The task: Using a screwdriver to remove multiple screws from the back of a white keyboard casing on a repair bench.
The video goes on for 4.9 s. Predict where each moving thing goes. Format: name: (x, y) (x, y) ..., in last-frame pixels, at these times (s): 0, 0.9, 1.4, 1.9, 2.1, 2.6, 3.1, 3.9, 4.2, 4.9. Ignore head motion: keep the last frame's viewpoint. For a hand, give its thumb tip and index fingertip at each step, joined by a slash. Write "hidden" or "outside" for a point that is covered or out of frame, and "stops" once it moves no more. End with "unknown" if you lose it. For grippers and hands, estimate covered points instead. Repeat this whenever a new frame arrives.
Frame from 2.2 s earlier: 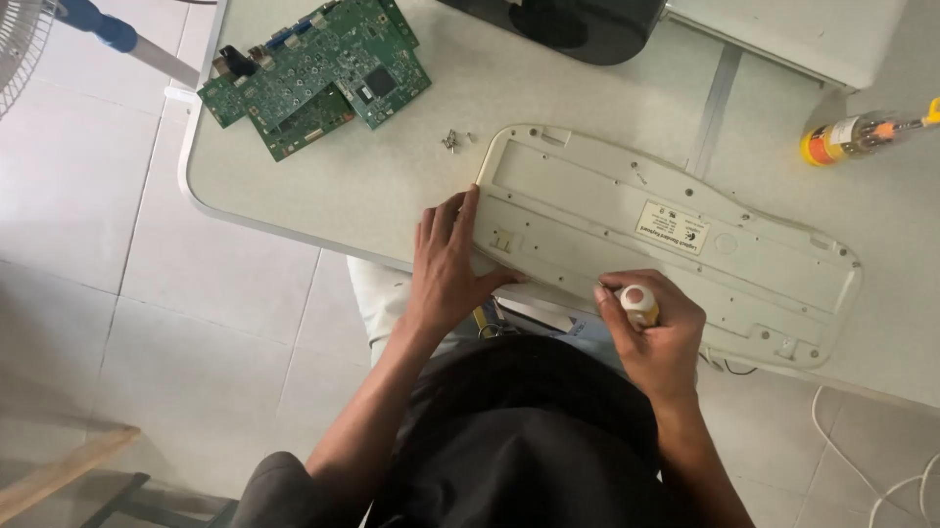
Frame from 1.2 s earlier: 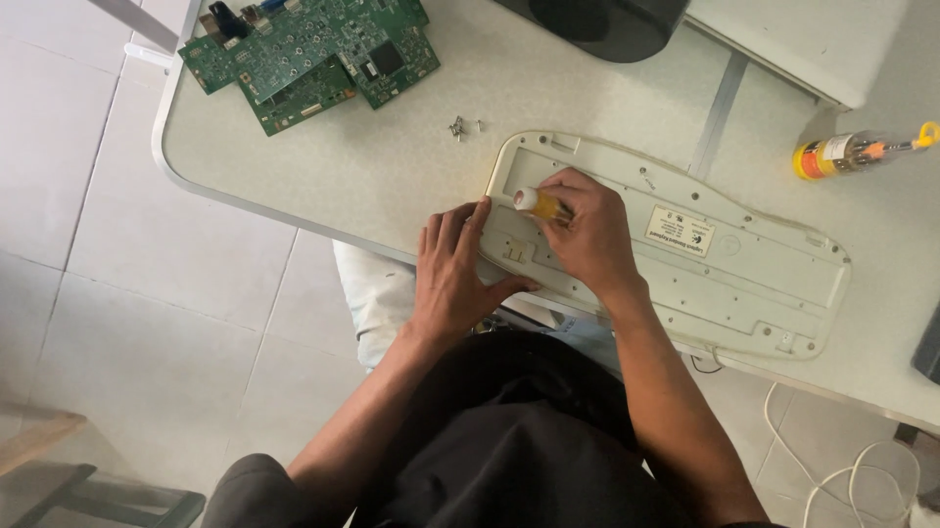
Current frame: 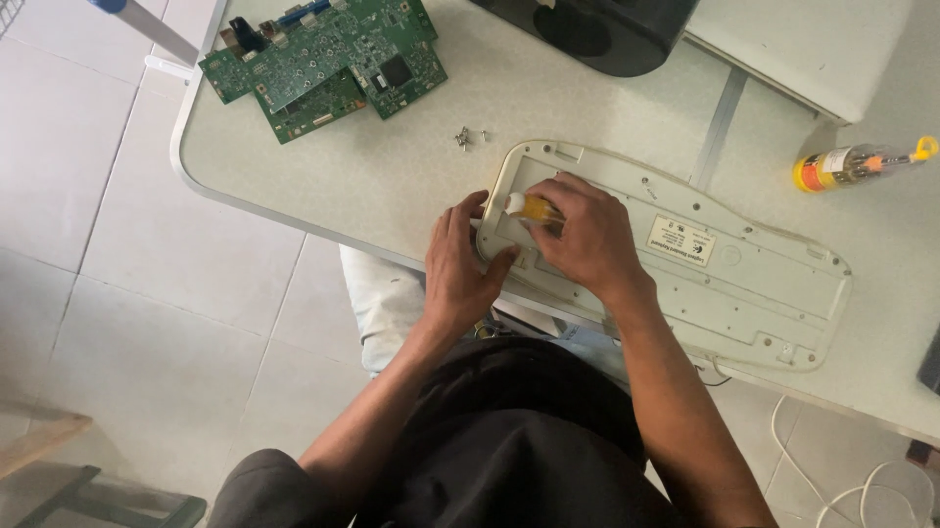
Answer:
yellow and white screwdriver: (535, 210) (590, 264) (603, 329) (603, 326) (602, 328) (600, 327) (598, 328) (596, 329) (596, 333) (609, 354)
left hand: (514, 252)/(483, 194) (445, 154)/(440, 131) (452, 150)/(447, 148) (488, 238)/(487, 232) (487, 237)/(486, 233) (486, 244)/(494, 238) (493, 246)/(494, 236) (495, 237)/(500, 229) (467, 159)/(457, 146) (474, 158)/(478, 159)
right hand: (536, 222)/(524, 202) (561, 257)/(578, 250) (572, 325)/(584, 310) (577, 321)/(589, 305) (575, 321)/(588, 306) (574, 324)/(587, 308) (572, 324)/(585, 308) (574, 323)/(585, 308) (574, 335)/(584, 310) (585, 339)/(583, 335)

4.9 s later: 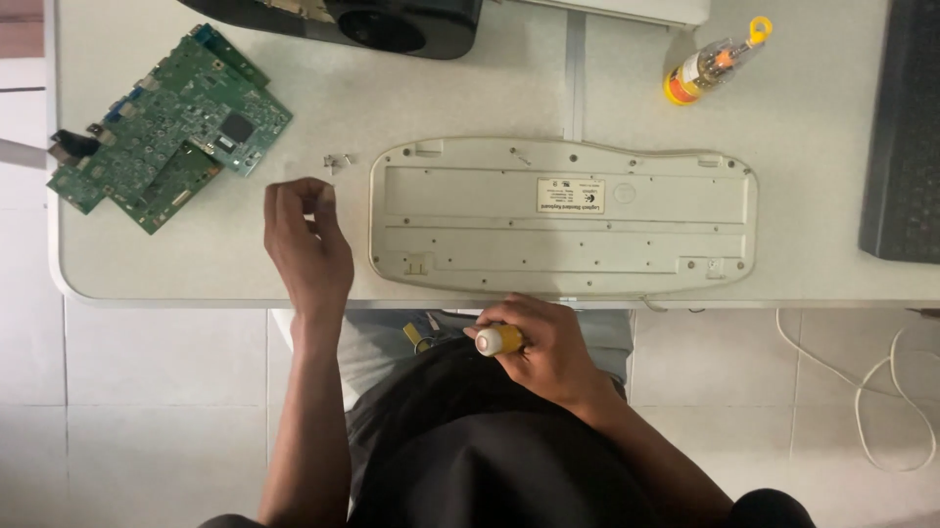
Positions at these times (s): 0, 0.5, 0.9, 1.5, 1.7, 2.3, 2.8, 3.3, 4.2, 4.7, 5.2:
yellow and white screwdriver: (501, 339) (576, 397) (589, 329) (502, 298) (501, 292) (488, 285) (493, 284) (489, 293) (517, 314) (517, 344) (584, 387)
left hand: (319, 191)/(323, 190) (517, 354)/(521, 359) (493, 300)/(479, 275) (476, 291)/(467, 273) (476, 291)/(466, 272) (468, 283)/(462, 273) (472, 289)/(461, 272) (463, 283)/(464, 273) (300, 173)/(294, 165) (310, 166)/(305, 169) (532, 345)/(532, 312)
right hand: (470, 333)/(473, 328) (526, 357)/(525, 348) (550, 302)/(550, 296) (490, 280)/(486, 279) (487, 278)/(484, 278) (497, 286)/(499, 277) (485, 287)/(484, 276) (492, 291)/(493, 280) (509, 308)/(501, 301) (495, 332)/(496, 325) (530, 345)/(537, 331)

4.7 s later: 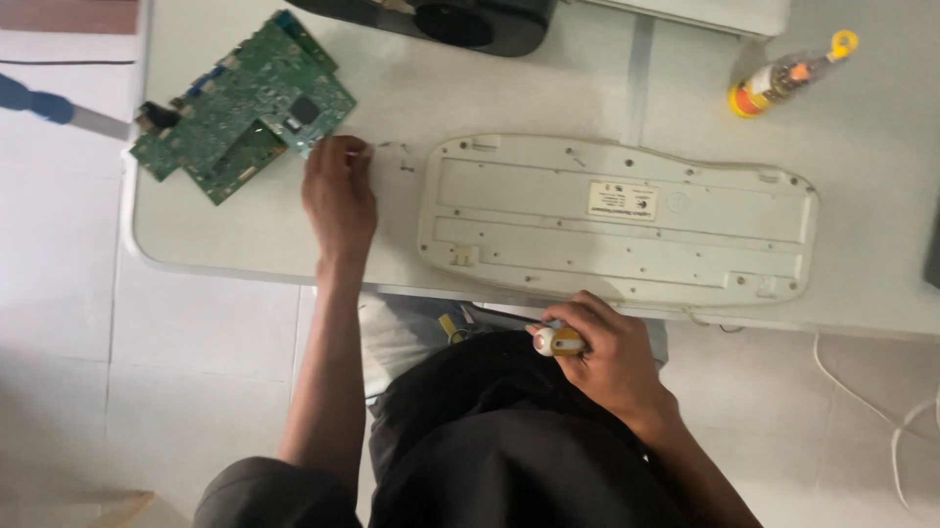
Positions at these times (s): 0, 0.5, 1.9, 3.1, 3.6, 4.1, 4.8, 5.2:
yellow and white screwdriver: (560, 340) (626, 389) (668, 318) (633, 315) (670, 313) (645, 340) (710, 390) (893, 346)
small metal screw: hidden (367, 144) (367, 144) (367, 144) (367, 144) (452, 218) (591, 339) hidden
left hand: (370, 151)/(365, 153) (574, 343)/(575, 311) (619, 294)/(619, 283) (615, 296)/(618, 282) (464, 205)/(452, 189) (354, 154)/(359, 151) (626, 337)/(613, 344) (662, 316)/(656, 286)
right hand: (538, 326)/(540, 320) (575, 341)/(582, 329) (647, 293)/(647, 293) (659, 312)/(647, 295) (632, 300)/(669, 311) (612, 321)/(637, 330) (697, 390)/(653, 335) (833, 313)/(834, 304)

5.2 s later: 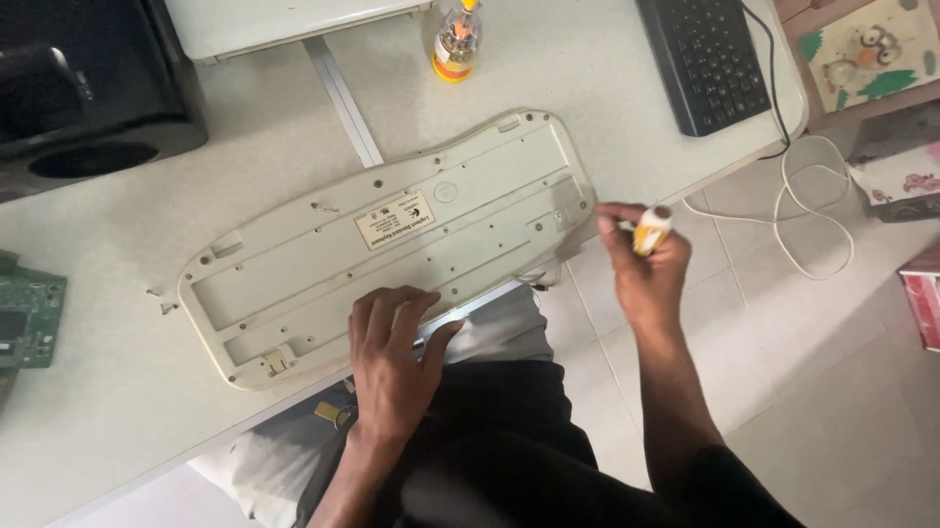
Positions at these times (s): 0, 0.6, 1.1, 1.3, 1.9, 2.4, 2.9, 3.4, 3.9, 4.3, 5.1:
yellow and white screwdriver: (652, 229) (615, 207) (566, 181) (560, 182) (562, 172) (550, 187) (550, 182) (534, 194) (535, 194) (542, 174) (559, 245)
left hand: (460, 317)/(438, 295) (494, 267)/(500, 248) (480, 267)/(500, 249) (479, 269)/(499, 248) (475, 268)/(497, 249) (479, 269)/(497, 252) (482, 268)/(496, 252) (478, 268)/(491, 252) (482, 269)/(492, 253) (494, 277)/(495, 252) (101, 328)/(86, 301)
right hand: (598, 225)/(597, 216) (574, 202)/(579, 197) (542, 179)/(541, 177) (551, 183)/(542, 178) (531, 185)/(545, 176) (561, 195)/(549, 172) (559, 187)/(554, 174) (563, 190)/(548, 177) (555, 183)/(552, 176) (546, 184)/(553, 176) (529, 228)/(541, 233)

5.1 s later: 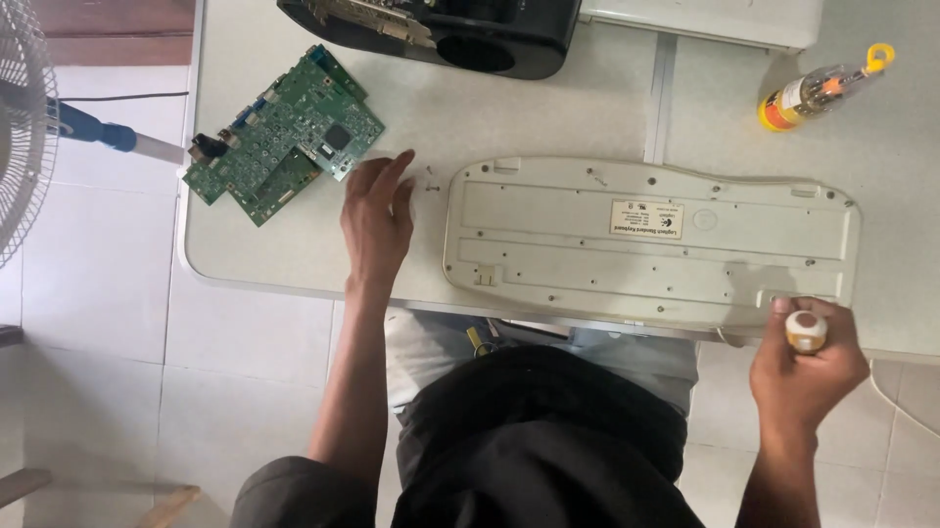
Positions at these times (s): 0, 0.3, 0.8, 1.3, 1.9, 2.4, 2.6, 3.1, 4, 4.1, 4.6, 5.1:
yellow and white screwdriver: (805, 330) (754, 333) (656, 408) (699, 392) (794, 303) (610, 249) (502, 169) (470, 163) stops
left hand: (403, 178)/(411, 153) (425, 163)/(425, 163) (605, 328)/(600, 328) (632, 347)/(626, 353) (618, 317)/(609, 308) (445, 244)/(445, 236) (433, 235)/(438, 221) (454, 219)/(449, 226) (451, 222)/(441, 219) stops
right hand: (782, 298)/(789, 309) (738, 304)/(744, 311) (596, 345)/(614, 335) (629, 356)/(642, 354) (726, 285)/(731, 284) (564, 253)/(573, 251) (479, 184)/(490, 175) (466, 172)/(479, 168) (480, 181)/(463, 168) (482, 177)/(466, 165) (483, 173)/(482, 165) (470, 186)/(467, 171)

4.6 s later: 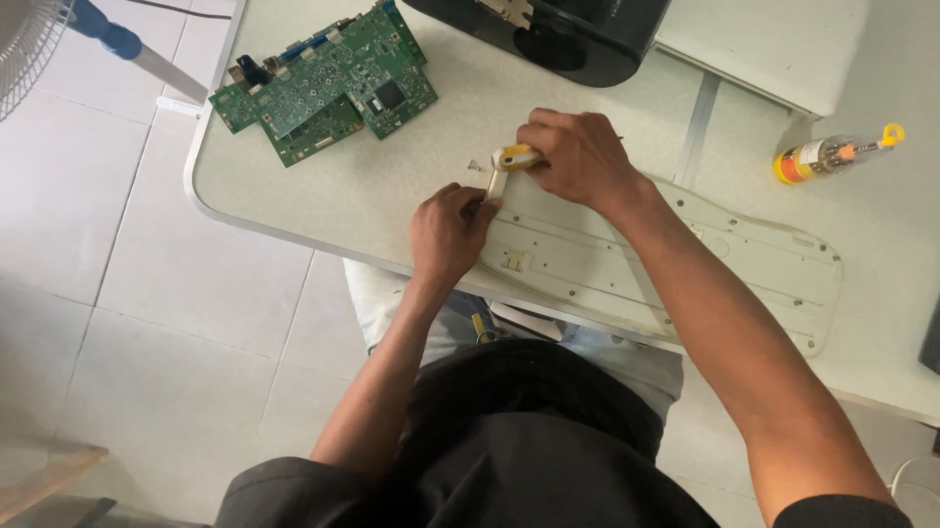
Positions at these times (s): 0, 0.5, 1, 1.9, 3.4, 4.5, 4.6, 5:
yellow and white screwdriver: (519, 157) (529, 152) (566, 233) (811, 354) (823, 299) (755, 213) (753, 213) (743, 212)
left hand: (497, 201)/(484, 199) (497, 200)/(484, 200) (526, 214)/(539, 214) (722, 289)/(723, 312) (763, 190)/(742, 200) (712, 291)/(693, 281) stops
right hand: (532, 163)/(535, 155) (522, 172)/(522, 156) (553, 238)/(546, 225) (719, 304)/(741, 298) (791, 289)/(796, 292) (760, 232)/(763, 222) (756, 232)/(760, 222) (744, 227)/(767, 231)

